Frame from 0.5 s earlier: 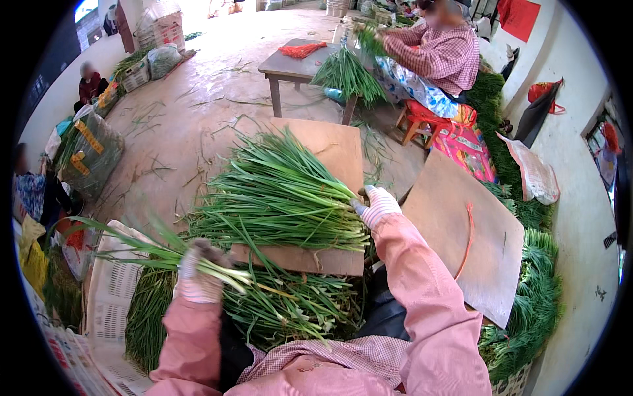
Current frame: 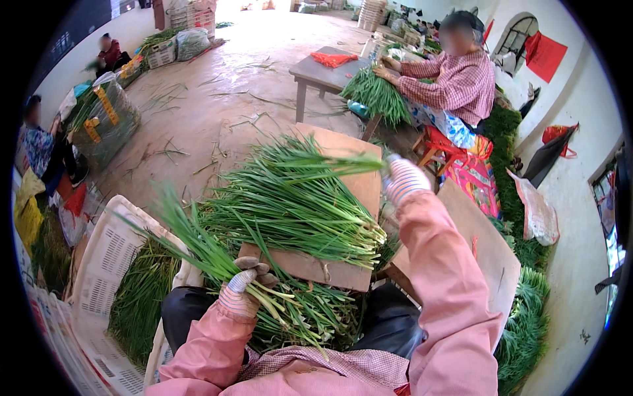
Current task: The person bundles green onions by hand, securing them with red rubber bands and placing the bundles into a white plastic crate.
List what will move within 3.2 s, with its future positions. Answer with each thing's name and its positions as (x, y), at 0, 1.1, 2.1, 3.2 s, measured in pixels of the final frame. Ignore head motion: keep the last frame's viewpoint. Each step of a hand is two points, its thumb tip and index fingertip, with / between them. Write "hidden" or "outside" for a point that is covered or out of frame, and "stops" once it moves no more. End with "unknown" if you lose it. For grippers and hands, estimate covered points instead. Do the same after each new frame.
bunch of green onions: (213, 259) (268, 269) (250, 231) (273, 266)
left hand: (252, 275)/(250, 262) (308, 305)/(308, 296) (286, 255)/(279, 246) (302, 309)/(304, 295)
right hand: (383, 171)/(389, 166) (307, 317)/(305, 304) (330, 334)/(346, 307) (300, 324)/(304, 313)

